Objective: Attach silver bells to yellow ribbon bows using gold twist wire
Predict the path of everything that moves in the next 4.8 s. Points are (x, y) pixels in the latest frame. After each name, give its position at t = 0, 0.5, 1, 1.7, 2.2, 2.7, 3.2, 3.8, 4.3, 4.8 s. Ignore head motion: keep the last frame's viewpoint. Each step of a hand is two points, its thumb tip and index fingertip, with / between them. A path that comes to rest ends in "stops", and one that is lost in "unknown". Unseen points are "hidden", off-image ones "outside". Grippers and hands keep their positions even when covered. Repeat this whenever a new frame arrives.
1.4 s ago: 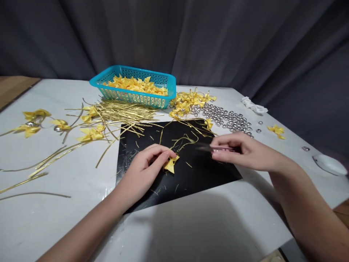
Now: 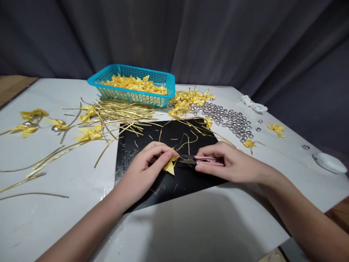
yellow ribbon bow with silver bell and gold wire: (171, 166) (171, 169) (171, 171) (170, 173) (169, 172) (168, 174) (169, 170) (168, 170) (194, 183) (187, 171)
pink thread snips: (201, 160) (196, 165) (194, 167) (189, 167) (189, 167) (190, 167) (196, 147) (193, 144) stops
left hand: (172, 151)/(178, 158) (175, 152)/(180, 159) (176, 153)/(182, 159) (175, 154)/(180, 160) (174, 153)/(179, 161) (175, 153)/(179, 160) (167, 148)/(169, 152) (172, 155)/(171, 160) (197, 195)/(186, 162) (186, 172)/(189, 170)
right hand: (195, 172)/(209, 171) (190, 178)/(201, 176) (188, 177)/(201, 178) (182, 178)/(194, 178) (183, 177)/(194, 179) (182, 177)/(198, 178) (192, 152)/(204, 153) (178, 171)/(174, 173) (187, 162)/(191, 175) (190, 154)/(188, 165)

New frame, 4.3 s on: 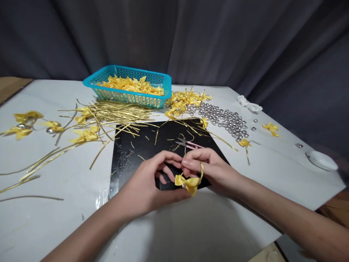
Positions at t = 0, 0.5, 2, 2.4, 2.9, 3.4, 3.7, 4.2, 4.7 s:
yellow ribbon bow with silver bell and gold wire: (188, 183) (181, 171) (179, 164) (176, 158) (177, 166) (172, 160) (173, 160) (177, 159) (176, 158)
left hand: (191, 194)/(181, 162) (180, 172)/(184, 170) (181, 171)/(175, 170) (179, 164)/(174, 168) (182, 164)/(176, 162) (174, 157)/(167, 164) (175, 157)/(168, 164) (178, 162)/(177, 173) (179, 164)/(178, 175)
right hand: (181, 163)/(186, 175) (184, 155)/(183, 165) (191, 145)/(199, 157) (181, 165)/(183, 159) (177, 172)/(180, 175) (177, 162)/(180, 159) (177, 165)/(179, 169) (181, 161)/(188, 175) (181, 158)/(184, 174)

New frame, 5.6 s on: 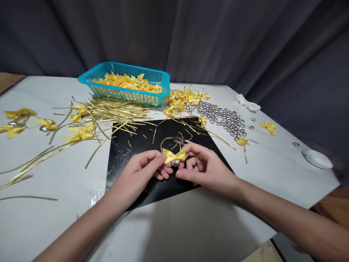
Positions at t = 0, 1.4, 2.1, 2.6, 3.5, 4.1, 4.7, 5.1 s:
yellow ribbon bow with silver bell and gold wire: (174, 156) (173, 160) (173, 162) (174, 164) (175, 162) (174, 165) stops
left hand: (172, 155)/(172, 170) (180, 167)/(176, 175) (180, 170)/(174, 179) (178, 169)/(174, 179) (177, 166)/(175, 175) (178, 169)/(175, 178) (177, 170)/(175, 178) (184, 178)/(175, 175)
right hand: (174, 172)/(180, 160) (176, 158)/(174, 159) (175, 163)/(177, 166) (176, 160)/(178, 166) (178, 160)/(177, 161) (181, 169)/(176, 164) stops

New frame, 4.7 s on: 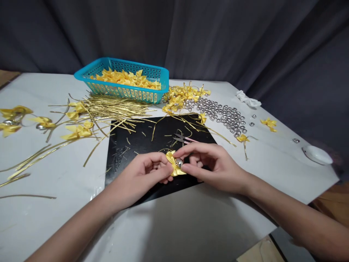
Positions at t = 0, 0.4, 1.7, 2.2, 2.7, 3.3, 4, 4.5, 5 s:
yellow ribbon bow with silver bell and gold wire: (174, 164) (175, 162) (174, 169) (174, 171) (177, 171) (174, 169) (179, 155) (177, 158) (176, 158)
left hand: (177, 167)/(174, 175) (183, 175)/(174, 172) (180, 167)/(175, 178) (180, 170)/(171, 183) (182, 169)/(176, 180) (180, 167)/(171, 180) (182, 165)/(178, 176) (182, 162)/(172, 163) (178, 161)/(172, 165)
right hand: (181, 168)/(173, 160) (180, 167)/(174, 161) (184, 171)/(176, 167) (179, 175)/(177, 170) (180, 177)/(186, 171) (177, 185)/(180, 163) (180, 163)/(184, 153) (178, 161)/(176, 159) (176, 166)/(176, 164)

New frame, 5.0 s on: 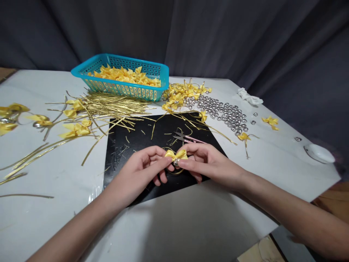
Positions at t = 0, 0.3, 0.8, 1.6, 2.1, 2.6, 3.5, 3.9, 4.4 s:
left hand: (178, 160)/(171, 164) (177, 158)/(172, 158) (177, 160)/(173, 166) (177, 156)/(173, 158) (179, 164)/(175, 155) (170, 158)/(170, 157) (178, 159)/(173, 169) (178, 159)/(174, 168) (175, 156)/(170, 171)
right hand: (175, 165)/(176, 163) (174, 169)/(177, 164) (174, 169)/(177, 167) (177, 162)/(178, 161) (182, 149)/(181, 154) (176, 158)/(179, 159) (179, 162)/(180, 153) (177, 168)/(177, 158) (175, 172)/(176, 155)

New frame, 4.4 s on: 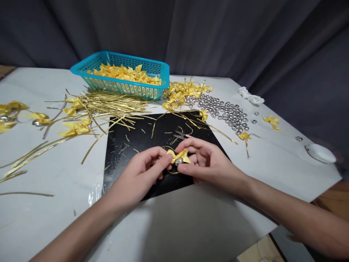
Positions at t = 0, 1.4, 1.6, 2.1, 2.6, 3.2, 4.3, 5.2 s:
right hand: (175, 171)/(176, 154) (177, 163)/(181, 144) (178, 162)/(180, 146) (178, 163)/(178, 153) (179, 157)/(182, 162) (182, 148)/(184, 160) (181, 150)/(184, 154) (180, 164)/(182, 164)

